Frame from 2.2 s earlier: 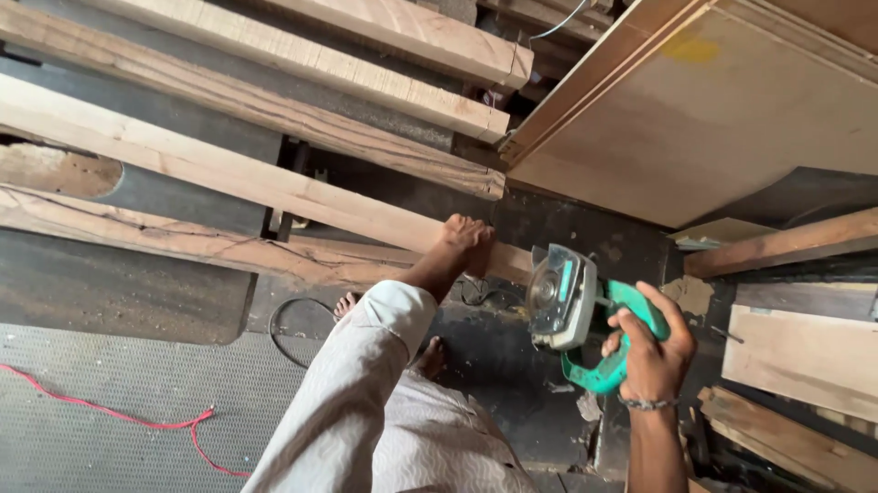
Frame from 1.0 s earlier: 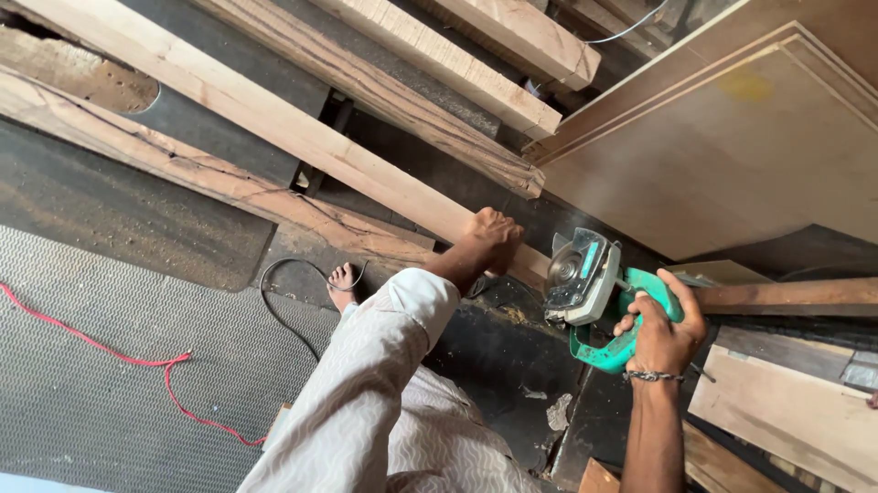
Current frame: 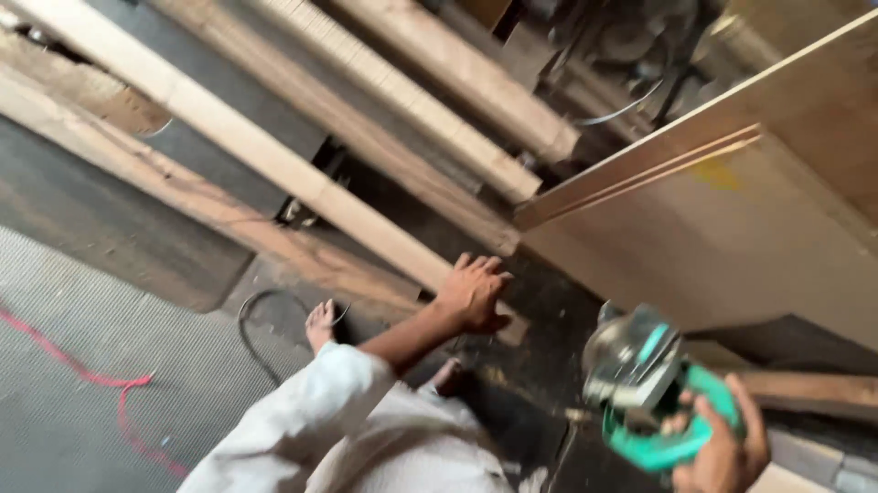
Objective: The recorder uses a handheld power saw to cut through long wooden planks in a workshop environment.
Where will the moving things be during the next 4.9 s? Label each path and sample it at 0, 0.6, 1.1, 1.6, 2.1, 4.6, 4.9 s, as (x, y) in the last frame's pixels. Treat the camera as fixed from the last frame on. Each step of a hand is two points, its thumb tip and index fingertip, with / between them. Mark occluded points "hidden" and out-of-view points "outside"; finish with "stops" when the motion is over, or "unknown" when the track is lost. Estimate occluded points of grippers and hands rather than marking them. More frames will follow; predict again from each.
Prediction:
green handheld circular saw: (656, 386) (663, 364) (651, 351) (642, 339) (656, 342) hidden (600, 280)
long pale wooden plank: (268, 157) (380, 189) stops
knotted dark-veined plank with slotted end: (192, 189) (192, 189) (192, 189) (192, 189) (192, 189) (413, 365) (457, 415)
left hand: (507, 323)/(510, 280) (662, 349)/(638, 266) (607, 261)/(612, 218) (641, 314)/(634, 311) (639, 298)/(606, 288) (434, 298)/(411, 318) (449, 301)/(419, 323)
right hand: (724, 399)/(719, 377) (675, 408)/(680, 382) unknown

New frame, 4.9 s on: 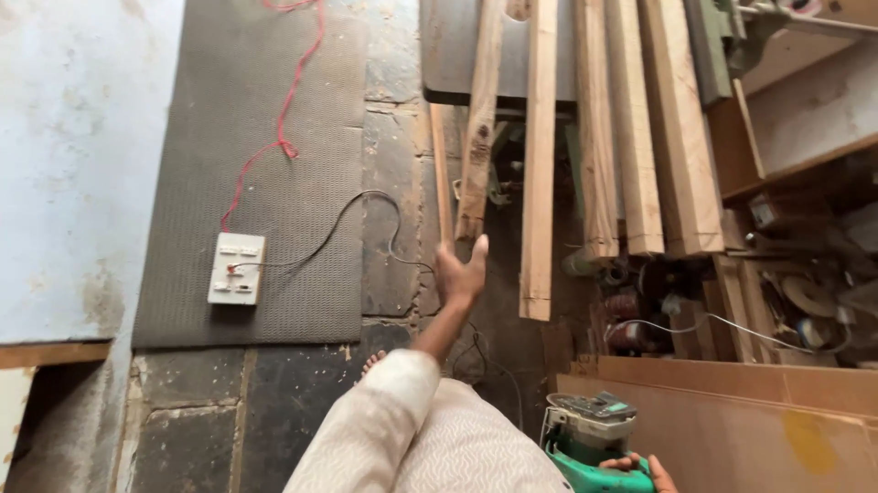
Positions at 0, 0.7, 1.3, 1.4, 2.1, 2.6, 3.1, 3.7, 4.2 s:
green handheld circular saw: (593, 441) (603, 371) (586, 322) (586, 312) (644, 287) (654, 274) (653, 268) (662, 255) (659, 246)
long pale wooden plank: (540, 137) (542, 188) (549, 206) (553, 207) (554, 195) (556, 180) (556, 178) (553, 172) (550, 170)
left hand: (490, 244)/(455, 241) (530, 306)/(523, 298) (533, 266)/(531, 265) (534, 259)/(532, 258) (533, 249)/(530, 247) (534, 244)/(531, 241) stops
right hand: (654, 457)/(633, 458) (643, 377)/(658, 349) (617, 309)/(632, 281) (617, 297)/(631, 269) (727, 293)/(719, 299) (740, 285)/(733, 292) (751, 285)/(729, 289) (751, 273)/(737, 277) (749, 275)/(736, 268)

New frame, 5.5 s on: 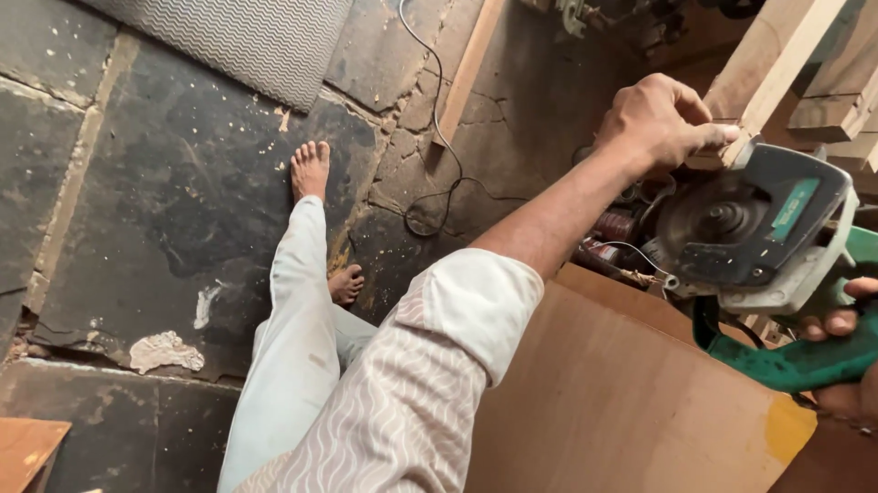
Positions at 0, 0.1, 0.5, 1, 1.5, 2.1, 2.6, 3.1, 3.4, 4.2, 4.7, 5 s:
green handheld circular saw: (771, 253) (775, 249) (782, 254) (792, 237) (788, 228) (645, 343) (479, 345) (565, 355) (741, 309) (741, 257) (743, 241) (737, 222)
long pale wooden plank: (771, 66) (773, 60) (784, 55) (772, 52) (773, 53) (759, 70) (800, 2) (754, 47) (757, 58) (755, 9) outside outside
left hand: (737, 135)/(704, 129) (741, 129)/(706, 124) (741, 135)/(713, 130) (739, 135)/(711, 126) (737, 139)/(710, 132) (694, 160)/(674, 134) (669, 146)/(682, 94) (669, 129)/(651, 103) (681, 143)/(653, 110) (683, 124)/(645, 87) (686, 120)/(653, 80) (684, 110)/(646, 72)
right hand: outside/(854, 296) outside/(864, 317) outside/(870, 322) outside outside/(860, 298) (699, 380)/(700, 376) (514, 386)/(532, 383) (609, 390)/(635, 370) (823, 353)/(870, 320) (862, 279)/outside (857, 271)/(859, 263) (852, 252)/(826, 277)

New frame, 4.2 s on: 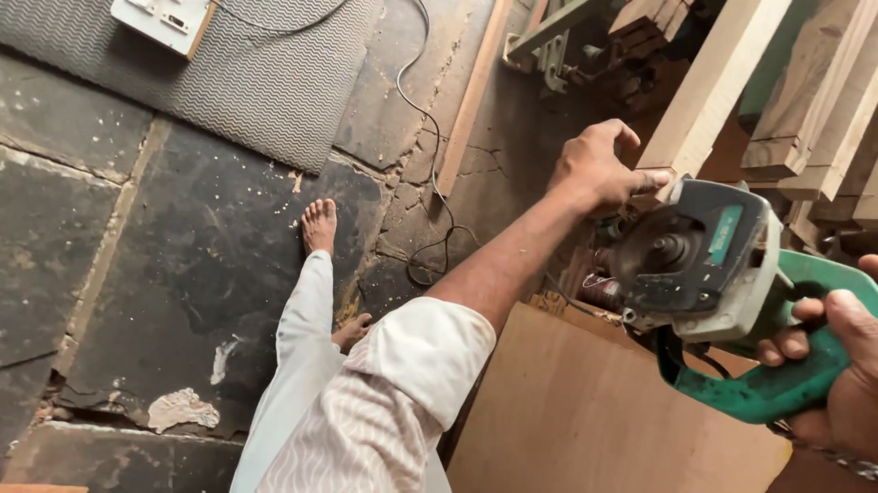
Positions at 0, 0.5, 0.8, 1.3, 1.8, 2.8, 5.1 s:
green handheld circular saw: (734, 290) (734, 276) (728, 258) (731, 242) (731, 282) (747, 257) (645, 343)
long pale wooden plank: (713, 85) (720, 69) (708, 59) (711, 63) (704, 81) (710, 69) (615, 65)
brown striped-grain wooden plank: (812, 85) (812, 85) (812, 85) (812, 85) (812, 85) (812, 85) outside
left hand: (667, 179)/(630, 147) (669, 176)/(636, 141) (666, 168)/(629, 135) (664, 176)/(624, 141) (662, 170)/(619, 128) (671, 167)/(622, 118) (629, 192)/(607, 178)
right hand: (840, 306)/(860, 279) (835, 300)/(836, 292) (831, 281)/(812, 304) (846, 262)/(816, 274) (849, 329)/(813, 329) (863, 331)/(843, 331) (696, 353)/(692, 352)

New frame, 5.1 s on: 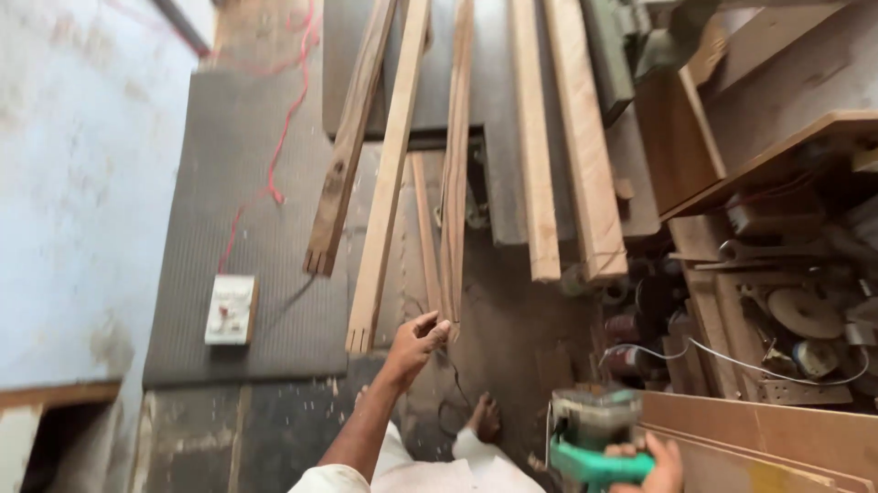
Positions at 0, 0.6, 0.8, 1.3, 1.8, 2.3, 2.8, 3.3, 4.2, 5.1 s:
green handheld circular saw: (598, 438) (513, 398) (492, 386) (477, 382) (475, 382) (466, 371) (466, 362) (474, 396) (479, 366) (473, 352)
brown striped-grain wooden plank: (457, 151) (459, 240) (461, 243) (466, 244) (461, 245) (453, 227) (450, 221) (453, 219) (438, 239) (429, 232)
left hand: (447, 326)/(448, 317) (463, 332)/(465, 332) (473, 323)/(475, 324) (485, 315)/(482, 318) (482, 315)/(478, 318) (484, 306)/(478, 309) (487, 305)/(479, 309) (483, 297)/(478, 304) (466, 304)/(459, 307) (464, 301)/(457, 304)
right hand: (650, 430)/(654, 429) (544, 376)/(559, 346) (519, 361)/(533, 332) (495, 354)/(512, 325) (492, 363)/(509, 332) (484, 358)/(496, 326) (485, 350)/(499, 320) (488, 378)/(503, 341) (493, 347)/(508, 312) (489, 337)/(500, 307)

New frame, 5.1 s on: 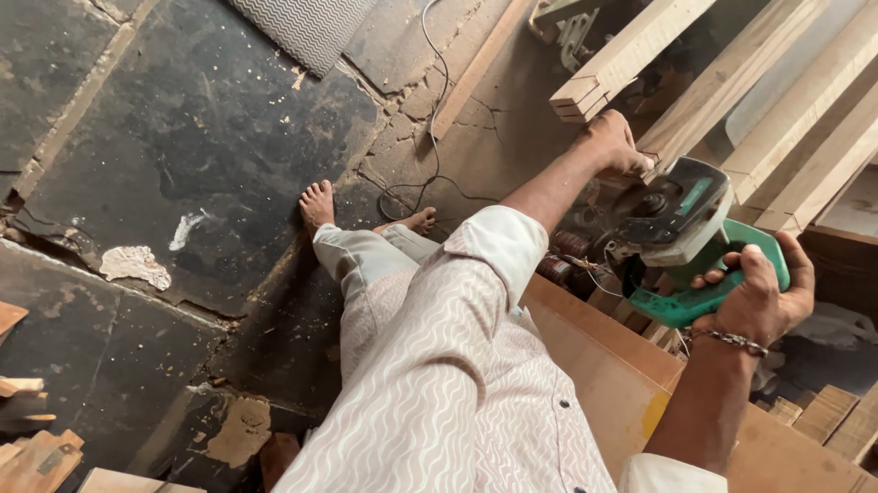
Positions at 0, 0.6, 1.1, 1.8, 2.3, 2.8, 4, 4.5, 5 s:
green handheld circular saw: (689, 236) (655, 276) (632, 341) (665, 257) (659, 242) (657, 241) (655, 230) (666, 243) (666, 239)
brown striped-grain wooden plank: (727, 79) (718, 88) (702, 109) (704, 98) (714, 82) (715, 79) (714, 70) (706, 80) (708, 77)
left hand: (650, 168)/(628, 161) (641, 164)/(622, 163) (608, 199)/(619, 157) (610, 177)/(599, 165) (616, 178)/(607, 167) (616, 180)/(606, 169) (625, 178)/(615, 166) (623, 169)/(609, 159) (627, 168)/(613, 157)
right hand: (752, 248)/(784, 233) (716, 300)/(744, 282) (679, 373)/(696, 369) (725, 267)/(750, 250) (718, 243)/(743, 225) (715, 244)/(742, 227) (711, 247)/(743, 229) (731, 247)/(755, 229) (725, 244)/(753, 225)

